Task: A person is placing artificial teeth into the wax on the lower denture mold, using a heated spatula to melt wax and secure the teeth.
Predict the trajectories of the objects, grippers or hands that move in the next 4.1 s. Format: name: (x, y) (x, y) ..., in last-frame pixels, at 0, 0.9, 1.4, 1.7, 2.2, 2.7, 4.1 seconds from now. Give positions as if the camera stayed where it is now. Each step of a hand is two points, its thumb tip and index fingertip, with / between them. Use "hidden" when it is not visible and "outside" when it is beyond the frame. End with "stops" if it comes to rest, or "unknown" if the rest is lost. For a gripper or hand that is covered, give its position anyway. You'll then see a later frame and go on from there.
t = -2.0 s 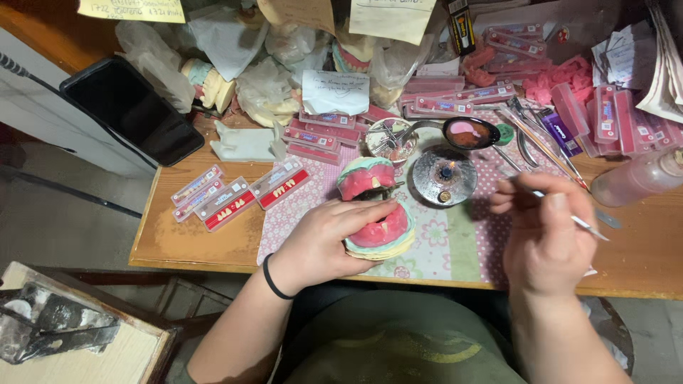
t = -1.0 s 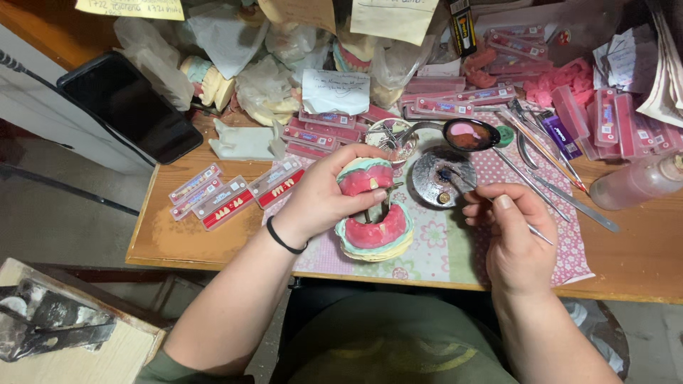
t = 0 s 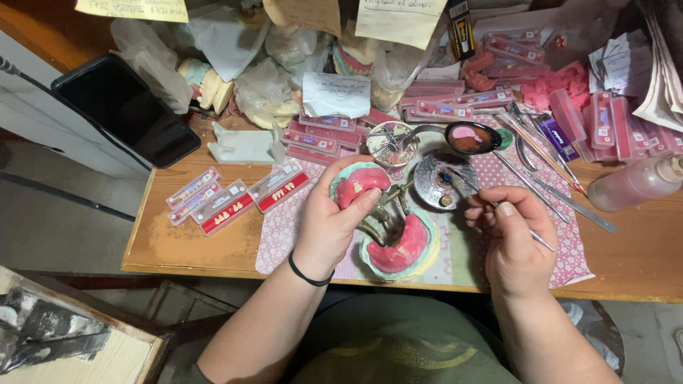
metal wax spatula: (499, 208) (502, 211) (528, 181) (531, 183) (431, 218) (474, 223) (505, 201)
right hand: (502, 205)/(489, 195) (501, 208)/(490, 199) (531, 167)/(517, 167) (536, 174)/(522, 168) (429, 218)/(414, 211) (465, 219)/(447, 206) (505, 196)/(500, 190)

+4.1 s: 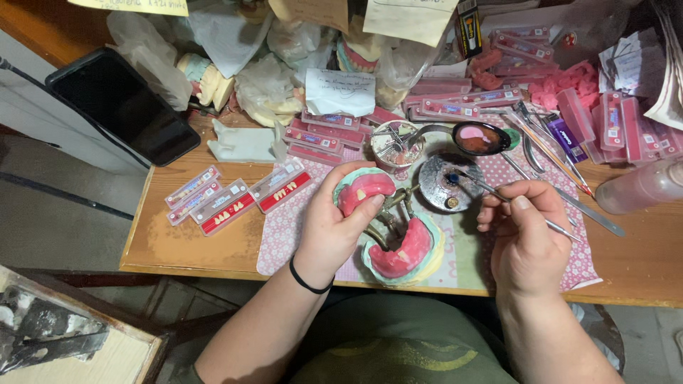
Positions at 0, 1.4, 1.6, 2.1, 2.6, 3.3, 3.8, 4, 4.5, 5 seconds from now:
metal wax spatula: (514, 205) (411, 243) (413, 243) (436, 220) (440, 209) (549, 178) (513, 196) (439, 217) (423, 226) (429, 221)
right hand: (514, 200)/(509, 193) (414, 252)/(391, 227) (414, 252)/(391, 227) (439, 224)/(416, 210) (439, 205)/(424, 199) (557, 166)/(543, 169) (509, 181)/(495, 179) (444, 216)/(426, 209) (423, 229)/(409, 218) (425, 222)/(416, 210)

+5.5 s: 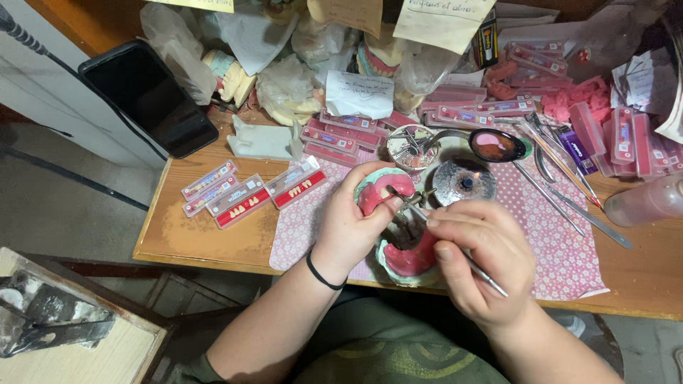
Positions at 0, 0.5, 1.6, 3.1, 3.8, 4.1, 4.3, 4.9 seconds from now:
metal wax spatula: (446, 240) (433, 242) (436, 242) (548, 227) (528, 225) (537, 224) (535, 227) (531, 223)
left hand: (396, 200)/(392, 168) (396, 200)/(390, 169) (396, 200)/(390, 169) (398, 204)/(390, 165) (243, 174)/(247, 180) (234, 191)/(239, 191) (238, 208)/(238, 216) (238, 208)/(244, 207)
right hand: (444, 245)/(433, 229) (432, 256)/(425, 235) (433, 255)/(425, 236) (538, 227)/(532, 223) (525, 217)/(524, 214) (530, 218)/(533, 213) stops

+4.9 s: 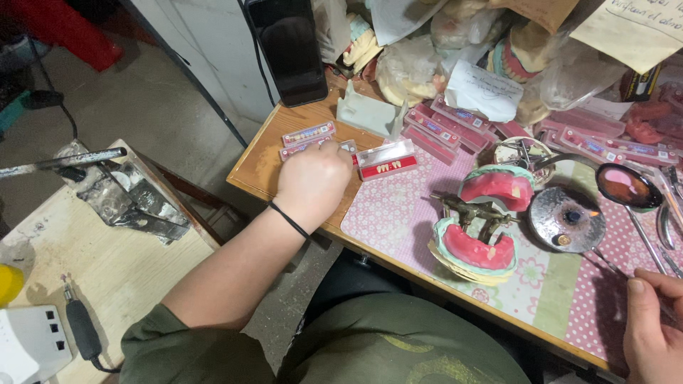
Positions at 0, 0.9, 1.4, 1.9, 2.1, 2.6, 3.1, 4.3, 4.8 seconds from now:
dental articulator with pink wax denture molds: (485, 222) (485, 222) (485, 222) (487, 232) (484, 240) (485, 244) stops
metal wax spatula: (636, 285) (669, 288) stops
small artificial tooth: hidden (513, 252) (548, 225) (539, 218) (525, 234) (522, 238) stops
left hand: (329, 167)/(335, 168) (508, 259)/(506, 255) (509, 220)/(514, 145) (520, 222)/(528, 174) (509, 232)/(530, 187) (506, 231)/(533, 193) (510, 229)/(534, 195) (521, 238)/(533, 196) (517, 234)/(535, 197)
right hand: (639, 282)/(639, 276) (525, 283)/(523, 258) (552, 232)/(567, 227) (538, 226)/(554, 223) (520, 241)/(534, 241) (513, 245)/(525, 248) (515, 243)/(524, 246) (526, 245)/(520, 246) (527, 242)/(522, 246)

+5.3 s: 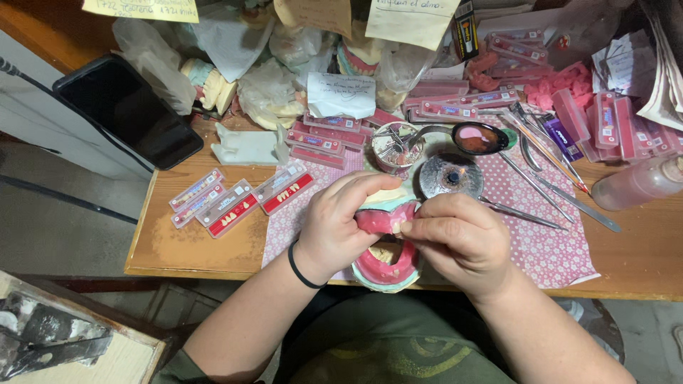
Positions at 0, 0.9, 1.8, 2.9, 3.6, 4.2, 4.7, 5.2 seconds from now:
right hand: (405, 226)/(404, 230) (405, 232)/(410, 230) (407, 236)/(410, 237) (405, 236)/(411, 238) (404, 227)/(409, 217) (405, 225)/(410, 209) (405, 224)/(410, 203) (411, 233)/(412, 231)

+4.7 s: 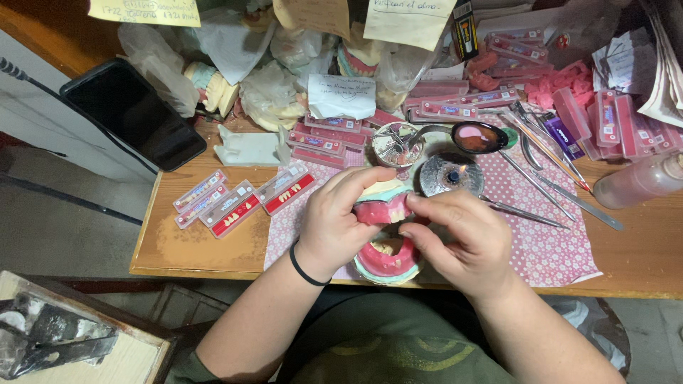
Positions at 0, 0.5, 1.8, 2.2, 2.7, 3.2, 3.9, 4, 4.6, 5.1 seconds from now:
dental articulator with pink wax denture molds: (385, 230) (387, 238) (381, 213) stops
metal wax spatula: (525, 213) (525, 213) (535, 197) (519, 205) (514, 204) (515, 207) (474, 272) (474, 271) (456, 285) (447, 293)
small artificial tooth: (401, 217) (406, 230) (388, 179) stops
left hand: (388, 210)/(391, 174) (395, 217)/(404, 187) (384, 211)/(363, 152) (318, 207)/(327, 192) (374, 280)/(359, 215) (411, 270)/(402, 220) (407, 263)/(402, 220) (407, 262)/(402, 219) (407, 260)/(401, 219) (400, 257)/(402, 219)
right hand: (404, 223)/(409, 201) (410, 231)/(412, 230) (538, 205)/(523, 196) (493, 199)/(495, 185) (510, 196)/(496, 188) (510, 200)/(497, 182) (455, 264)/(440, 260) (455, 262)/(437, 258) (445, 281)/(425, 267) (432, 286)/(415, 270)

